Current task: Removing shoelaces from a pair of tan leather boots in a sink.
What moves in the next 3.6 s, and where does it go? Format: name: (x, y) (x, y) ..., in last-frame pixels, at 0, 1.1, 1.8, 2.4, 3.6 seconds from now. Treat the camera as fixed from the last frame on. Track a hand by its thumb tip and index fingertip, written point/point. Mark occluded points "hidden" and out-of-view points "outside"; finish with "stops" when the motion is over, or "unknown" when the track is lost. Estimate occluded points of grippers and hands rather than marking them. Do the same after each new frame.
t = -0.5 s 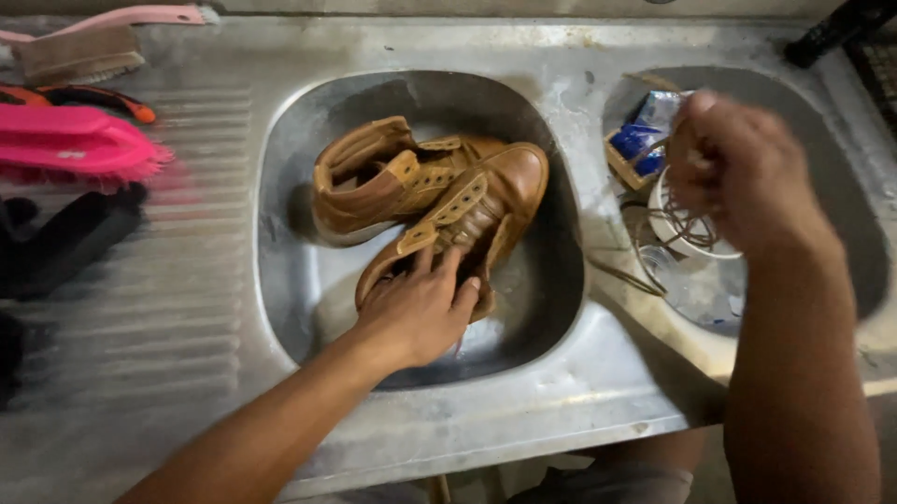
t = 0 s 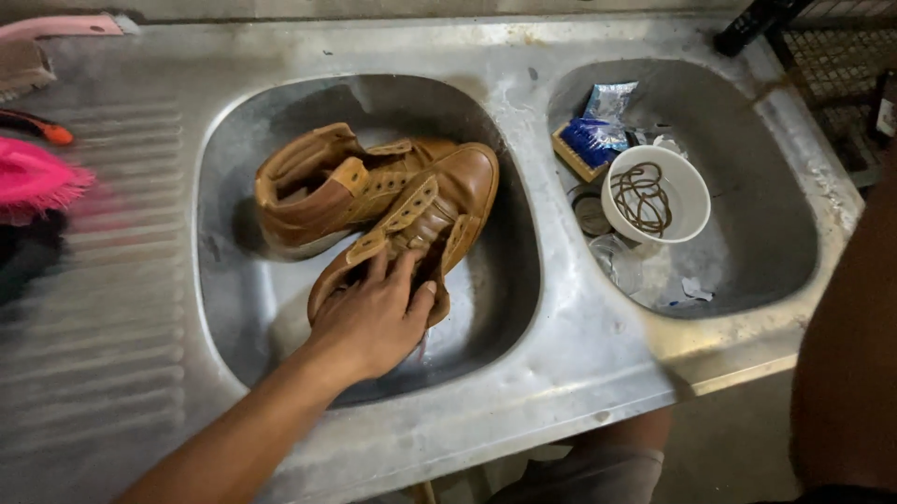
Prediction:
tan leather boot: (413, 231) (421, 221) (416, 177) (575, 131) (427, 240)
tan leather boot: (334, 189) (334, 189) (334, 189) (348, 187) (334, 242)
left hand: (431, 281)/(422, 260) (416, 284)/(412, 246) (342, 235)/(314, 143) (322, 196)/(304, 199) (409, 317)/(398, 265)

